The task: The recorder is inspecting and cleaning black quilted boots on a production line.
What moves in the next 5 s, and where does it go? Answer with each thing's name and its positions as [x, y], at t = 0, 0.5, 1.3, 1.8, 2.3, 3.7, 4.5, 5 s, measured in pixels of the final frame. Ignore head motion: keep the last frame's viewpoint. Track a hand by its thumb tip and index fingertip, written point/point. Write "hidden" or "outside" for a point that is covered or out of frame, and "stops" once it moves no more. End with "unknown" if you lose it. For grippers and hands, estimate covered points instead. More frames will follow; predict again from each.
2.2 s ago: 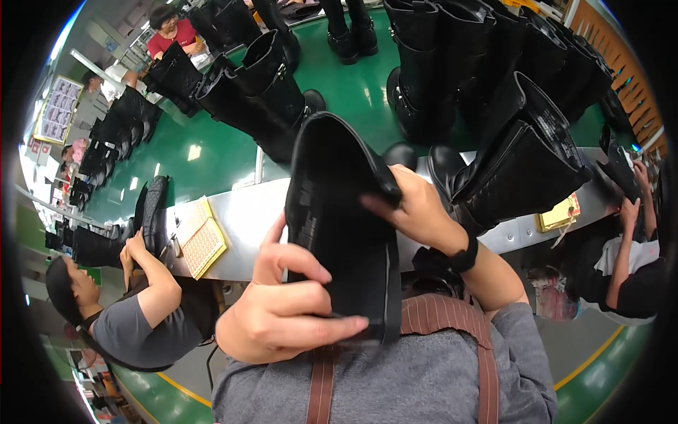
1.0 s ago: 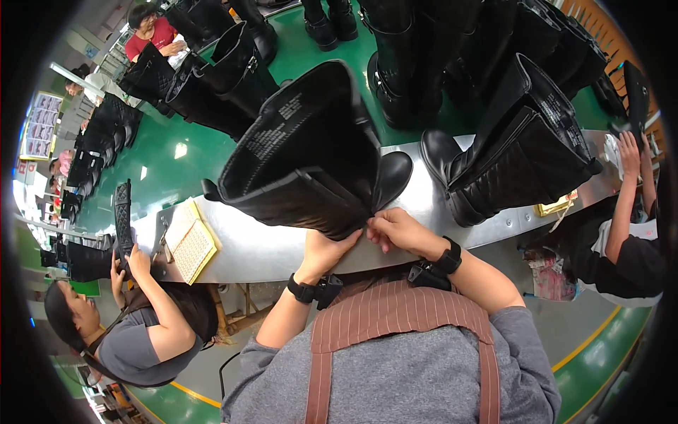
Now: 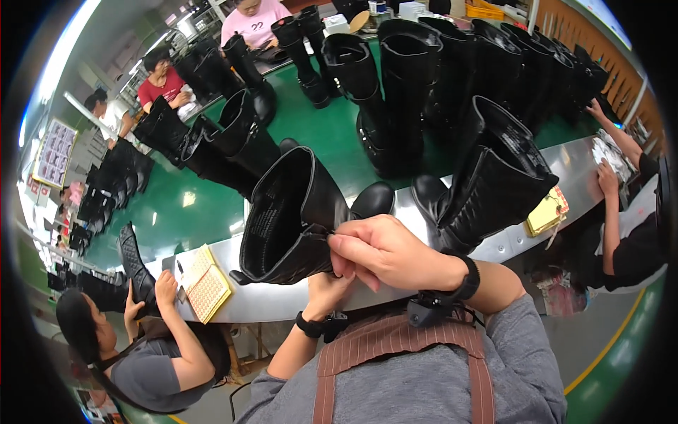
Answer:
black quilted tall boot: [302, 223] [318, 191] [323, 209] [324, 210] [324, 210] [324, 210] [334, 223] [332, 226]
black quilted tall boot: [487, 185] [487, 185] [487, 185] [487, 185] [508, 173] [491, 185] [494, 202] [495, 205]
left hand: [360, 266]/[348, 249] [316, 213]/[323, 168] [370, 262]/[350, 245] [459, 234]/[448, 208] [458, 228]/[447, 225] [357, 281]/[336, 247] [380, 249]/[389, 224] [385, 253]/[386, 226]
right hand: [337, 240]/[343, 269] [336, 219]/[340, 239] [406, 244]/[412, 255] [488, 222]/[531, 199] [471, 235]/[482, 211] [461, 253]/[464, 217] [465, 234]/[440, 219] [463, 245]/[442, 230]

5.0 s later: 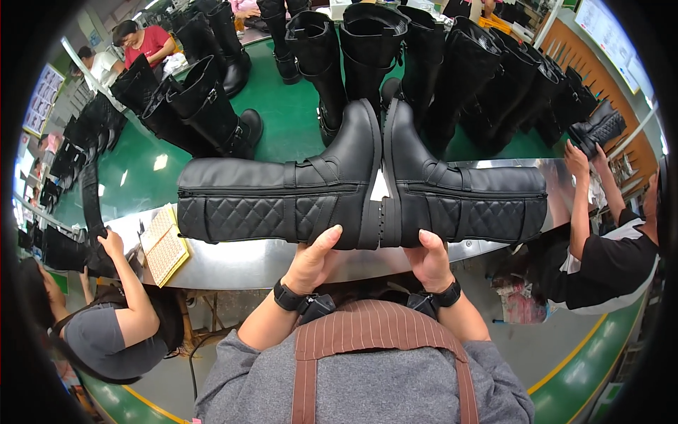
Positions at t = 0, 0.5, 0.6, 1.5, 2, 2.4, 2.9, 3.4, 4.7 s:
black quilted tall boot: [286, 197] [287, 202] [277, 201] [386, 183] [330, 100] [330, 106] [336, 124] [324, 150] [312, 174]
black quilted tall boot: [461, 197] [458, 201] [474, 202] [493, 183] [433, 112] [434, 122] [405, 138] [406, 172] [382, 193]
small brown cleaning block: hidden hidden hidden hidden [465, 216] [465, 216] [465, 216] [465, 216] [427, 239]
left hand: [336, 231]/[341, 204] [330, 234]/[344, 210] [337, 236]/[343, 210] [319, 193]/[348, 187] [292, 194]/[321, 176] [292, 197]/[321, 178] [307, 204]/[355, 197] [307, 228]/[359, 216] [300, 231]/[348, 220]
right hand: [421, 235]/[401, 216] [420, 241]/[396, 215] [415, 240]/[405, 208] [444, 205]/[414, 198] [448, 199]/[422, 189] [449, 198]/[423, 196] [425, 206]/[401, 193] [402, 228]/[400, 205] [406, 248]/[413, 236]

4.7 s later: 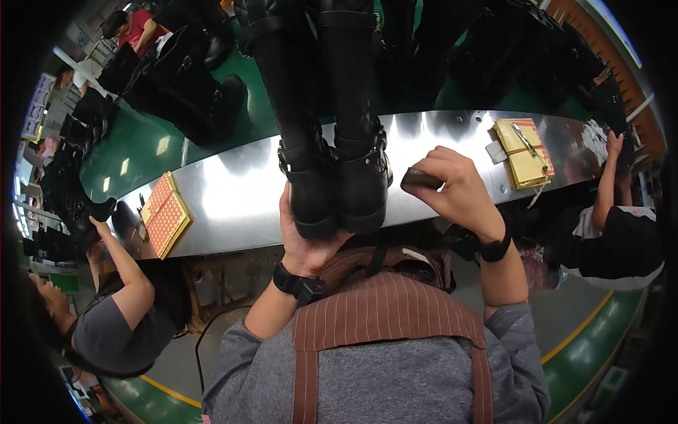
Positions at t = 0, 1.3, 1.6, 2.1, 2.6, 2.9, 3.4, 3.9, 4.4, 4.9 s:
small brown cleaning block: [422, 180] [404, 182] [393, 170] [411, 169] [396, 184] [406, 175] [393, 171] [388, 175] [374, 187] [373, 193]
right hand: [399, 192]/[405, 177] [381, 191]/[388, 177] [378, 188]/[387, 170] [385, 181]/[394, 162] [373, 193]/[385, 172] [381, 178]/[388, 167] [374, 178]/[388, 164] [372, 176]/[388, 159] [368, 191]/[379, 181] [360, 195]/[377, 180]

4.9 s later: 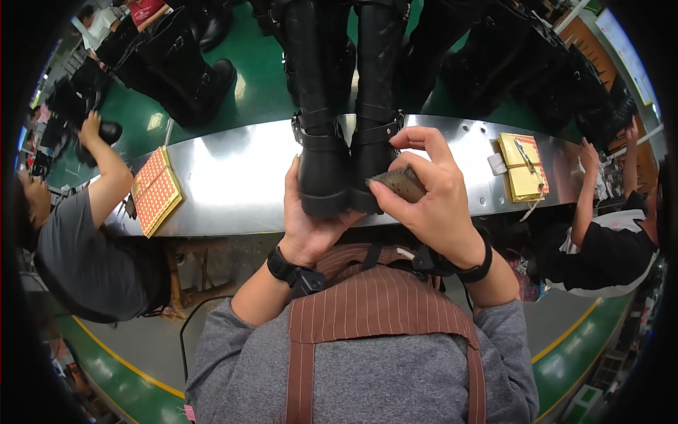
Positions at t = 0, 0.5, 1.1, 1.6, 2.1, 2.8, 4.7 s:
black quilted tall boot: [320, 111] [322, 112] [304, 105] [315, 111] [375, 156] outside hidden
black quilted tall boot: [376, 108] [377, 108] [367, 105] [382, 123] [376, 98] outside hidden
small brown cleaning block: [398, 185] [414, 194] [447, 161] [457, 175] [457, 175] [457, 175] [462, 167]
left hand: [292, 159]/[344, 151] [293, 159]/[345, 150] [283, 160]/[335, 151] [286, 171]/[325, 169] [305, 181]/[330, 181] [256, 130]/[307, 123] [255, 137]/[271, 134]
right hand: [382, 187]/[400, 175] [395, 190]/[409, 181] [436, 156]/[450, 159] [451, 140]/[487, 61] [465, 142]/[421, 11] outside [456, 188]/[458, 172]

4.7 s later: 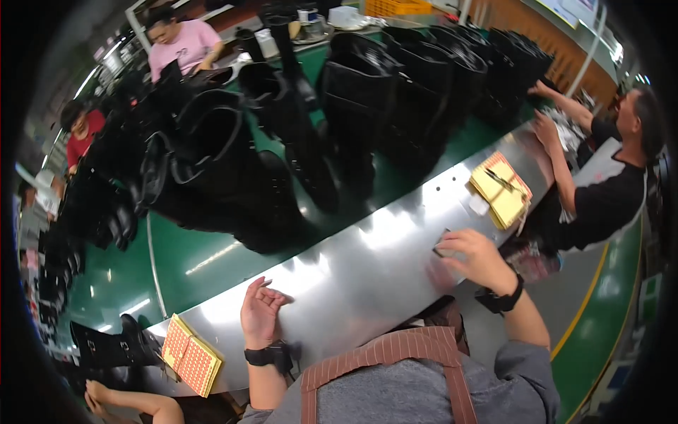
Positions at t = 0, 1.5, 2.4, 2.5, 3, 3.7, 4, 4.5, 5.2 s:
small brown cleaning block: [444, 244] [473, 218] [473, 218] [473, 218] [473, 218] [473, 218] hidden hidden hidden
pair of black buckled boots: [222, 180] [222, 180] [136, 229] [136, 233] [137, 246] [132, 256] stops
black quilted tall boot: [291, 132] [291, 132] [291, 132] [291, 132] [291, 132] [252, 135] [226, 157] [247, 277] [326, 295]
black quilted tall boot: [355, 111] [355, 111] [355, 111] [355, 111] [355, 111] [323, 106] [362, 107] [500, 166] [510, 208]
left hand: [253, 288]/[265, 278] [312, 302]/[288, 288] [178, 237]/[170, 241] [184, 238]/[172, 243] [204, 248]/[178, 248] [283, 151]/[251, 147] [219, 176]/[239, 180] [238, 331]/[236, 291] [306, 313]/[233, 276]
right hand: [445, 262]/[442, 248] [439, 252]/[452, 257] [450, 244]/[461, 253] [448, 243]/[459, 252] [442, 242]/[452, 249] [322, 152]/[336, 127] [380, 130]/[379, 131] [515, 195]/[518, 178] [478, 259]/[490, 264]

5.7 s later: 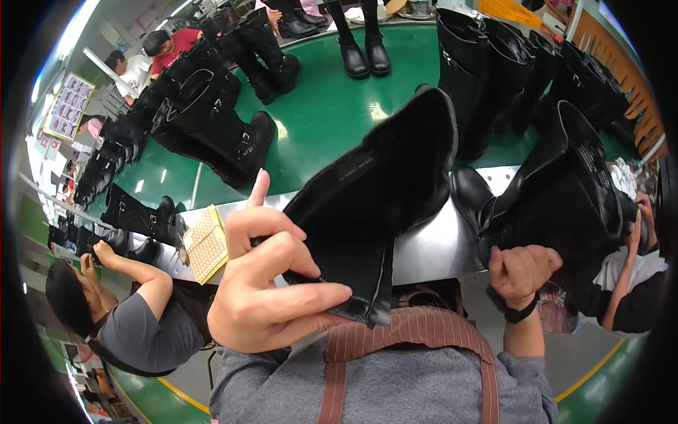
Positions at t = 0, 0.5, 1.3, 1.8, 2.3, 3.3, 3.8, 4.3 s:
black quilted tall boot: [366, 207] [394, 240] [303, 173] [299, 170] [308, 179] [301, 178] stops
black quilted tall boot: [546, 196] [547, 209] [547, 209] [547, 209] [547, 209] [537, 187] [540, 191] [530, 188]
left hand: [332, 332]/[343, 293] [326, 358]/[354, 342] [350, 241]/[330, 220] [355, 247]/[344, 232] [362, 247]/[350, 231] [463, 241]/[458, 230] [490, 229]/[487, 245] [482, 244]/[486, 247]
right hand: [494, 244]/[502, 255] [417, 239]/[420, 204] [378, 236]/[382, 229] [364, 229]/[367, 246] [363, 191]/[360, 232] [485, 248]/[494, 232] [483, 254]/[489, 231] [477, 252]/[484, 223]

